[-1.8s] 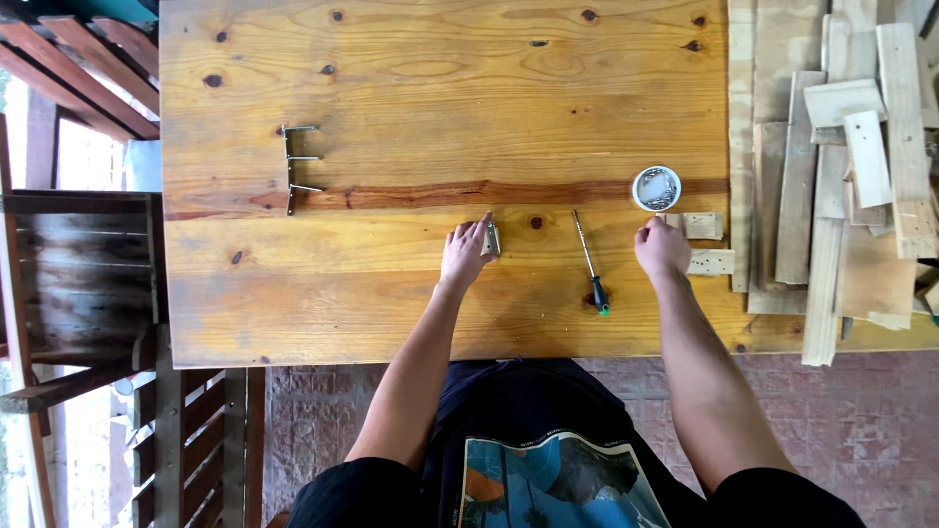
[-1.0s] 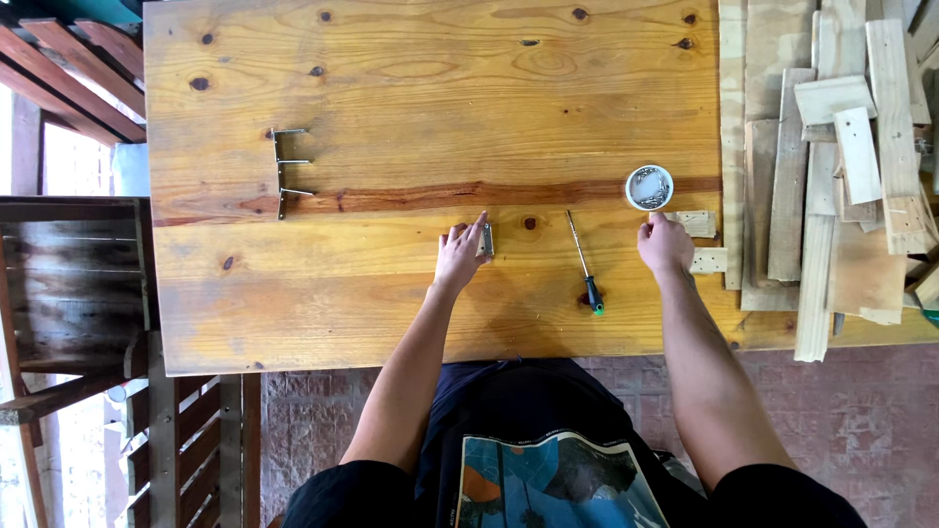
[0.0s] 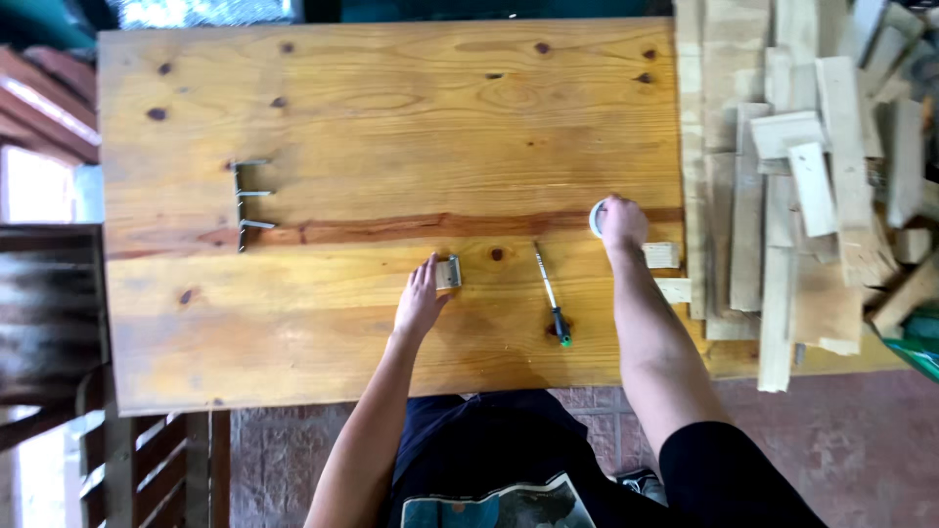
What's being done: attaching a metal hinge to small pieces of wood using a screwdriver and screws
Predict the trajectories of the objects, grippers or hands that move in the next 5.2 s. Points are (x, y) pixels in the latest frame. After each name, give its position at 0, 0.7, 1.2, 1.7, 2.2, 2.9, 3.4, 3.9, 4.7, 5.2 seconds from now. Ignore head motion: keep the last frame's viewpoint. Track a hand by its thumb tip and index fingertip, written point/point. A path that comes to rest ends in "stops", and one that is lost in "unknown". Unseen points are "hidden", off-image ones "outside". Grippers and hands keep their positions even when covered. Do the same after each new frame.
screwdriver with black and green handle: (552, 299) (552, 299) (552, 299) (552, 299) (552, 299) (552, 299) (552, 299) (524, 291) (474, 275) (445, 268)
left hand: (452, 298)/(434, 252) (449, 301)/(447, 272) (449, 301)/(453, 273) (449, 302)/(456, 275) (443, 300)/(453, 276) (445, 275)/(444, 267) (448, 273)/(451, 266) stops
right hand: (605, 208)/(604, 209) (524, 243)/(523, 246) (466, 267)/(468, 261) (457, 268)/(460, 261) (457, 261)/(458, 256) (457, 266)/(455, 265) (482, 272)/(498, 264) (532, 305)/(543, 295) (488, 282)/(476, 273) (463, 269)/(459, 274)

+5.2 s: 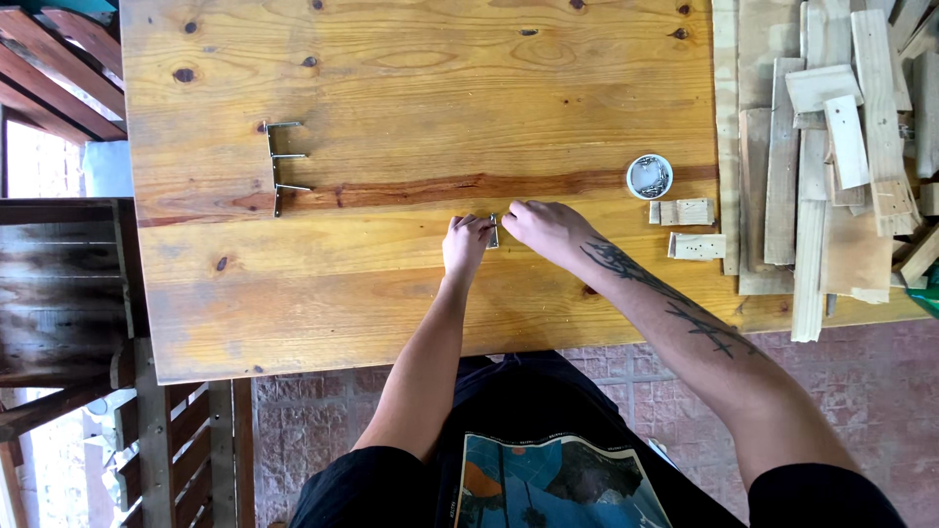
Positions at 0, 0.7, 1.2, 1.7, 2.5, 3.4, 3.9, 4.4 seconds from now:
right hand: (527, 223)/(523, 228) (518, 223)/(513, 228) (520, 223)/(516, 213) (523, 223)/(513, 215) (520, 215)/(509, 213) (527, 227)/(525, 223) (515, 233)/(510, 227) (518, 224)/(521, 219)

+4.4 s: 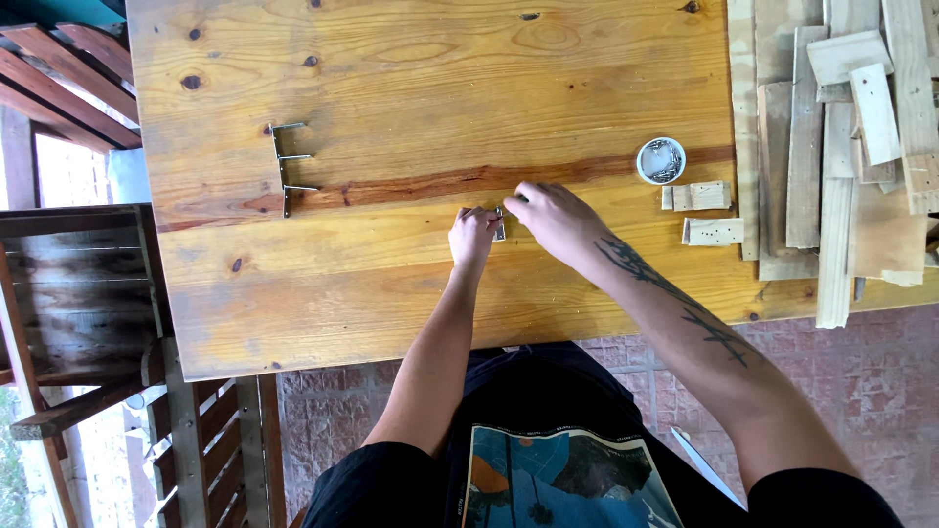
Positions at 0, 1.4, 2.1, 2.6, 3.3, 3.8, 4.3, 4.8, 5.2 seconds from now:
screwdriver with black and green handle: (515, 204) (514, 215) (511, 204) (511, 207) (520, 213) (524, 219) (576, 258) (591, 246) (593, 249)
metal hinge: (500, 226) (500, 226) (499, 225) (499, 227) (500, 225) (501, 227) (496, 226) (479, 251) (480, 251)
small wood block: hidden hidden hidden hidden hidden hidden (485, 227) (473, 246) (473, 244)
left hand: (497, 223)/(497, 220) (499, 221)/(496, 219) (499, 222)/(495, 220) (503, 221)/(496, 219) (501, 222)/(497, 219) (502, 221)/(497, 218) (491, 234)/(494, 223) (476, 260)/(481, 250) (514, 231)/(517, 226)
right hand: (520, 217)/(523, 211) (522, 224)/(531, 214) (523, 214)/(525, 213) (514, 215)/(523, 204) (534, 213)/(542, 215) (525, 219)/(538, 216) (587, 279)/(603, 278) (595, 269)/(609, 266) (598, 276)/(615, 276)

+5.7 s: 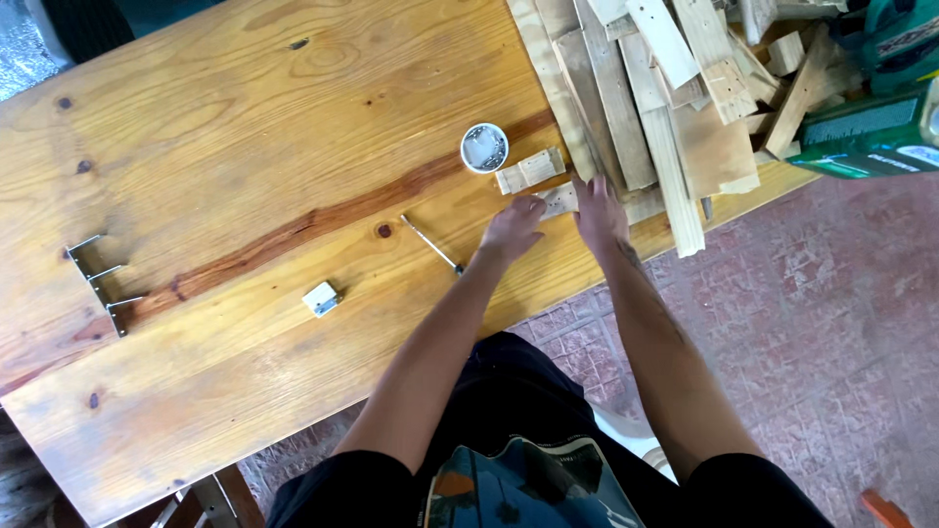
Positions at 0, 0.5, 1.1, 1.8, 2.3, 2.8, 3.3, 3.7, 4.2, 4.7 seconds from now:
metal hinge: (326, 305) (326, 305) (326, 305) (326, 305) (319, 306) (329, 283) (348, 248) stops
small wood block: (318, 296) (318, 296) (318, 296) (318, 296) (313, 296) (306, 279) (330, 248) stops
flat wood piece with drilled holes: (556, 201) (558, 210) (371, 235) (344, 244) stops
left hand: (542, 237)/(546, 207) (540, 220)/(542, 204) (356, 260)/(348, 222) (320, 263)/(312, 236) (338, 313)/(309, 304) (320, 287)/(322, 299) (339, 261)/(333, 254) stops
right hand: (574, 214)/(574, 175) (576, 227)/(575, 199) (396, 241)/(385, 219) (356, 245)/(357, 224) (337, 298)/(342, 299) (348, 284)/(342, 269) (369, 247)/(363, 241) stops

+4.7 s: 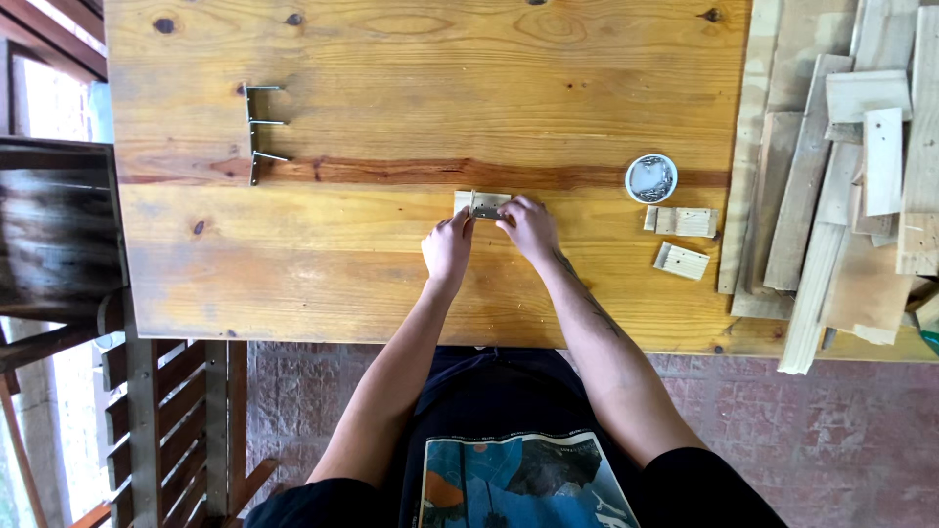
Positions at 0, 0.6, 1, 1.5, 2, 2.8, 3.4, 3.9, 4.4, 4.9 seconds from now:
left hand: (472, 219)/(468, 210) (465, 227)/(464, 229) (499, 256)/(493, 221) (498, 237)/(491, 214) (490, 227)/(490, 215) (483, 233)/(493, 215) stops
right hand: (496, 221)/(499, 214) (499, 221)/(501, 211) (499, 219)/(501, 210) (500, 219)/(502, 210) (651, 177)/(651, 179) (591, 184)/(590, 183) (503, 213)/(505, 206) (492, 211)/(495, 210) (508, 217)/(510, 208) (501, 212)/(501, 204)

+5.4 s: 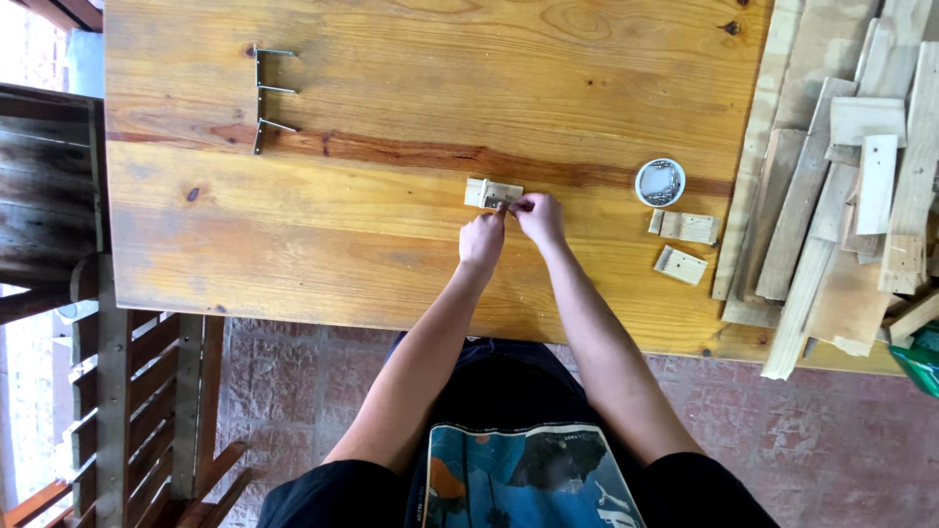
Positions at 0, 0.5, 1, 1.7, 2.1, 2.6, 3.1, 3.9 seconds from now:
screwdriver with black and green handle: (570, 256) (570, 256) (570, 256) (570, 256) (571, 255) (570, 232) (565, 229) (544, 201)
left hand: (495, 218)/(504, 203) (508, 213)/(505, 203) (511, 212)/(509, 205) (511, 214)/(511, 206) (508, 204)/(512, 206) stops
right hand: (508, 207)/(511, 202) (512, 207)/(512, 203) (513, 208)/(510, 203) (514, 214)/(520, 208) (568, 276)/(583, 276) (580, 247)/(583, 234) (578, 245)/(577, 232) (565, 204)/(561, 212)

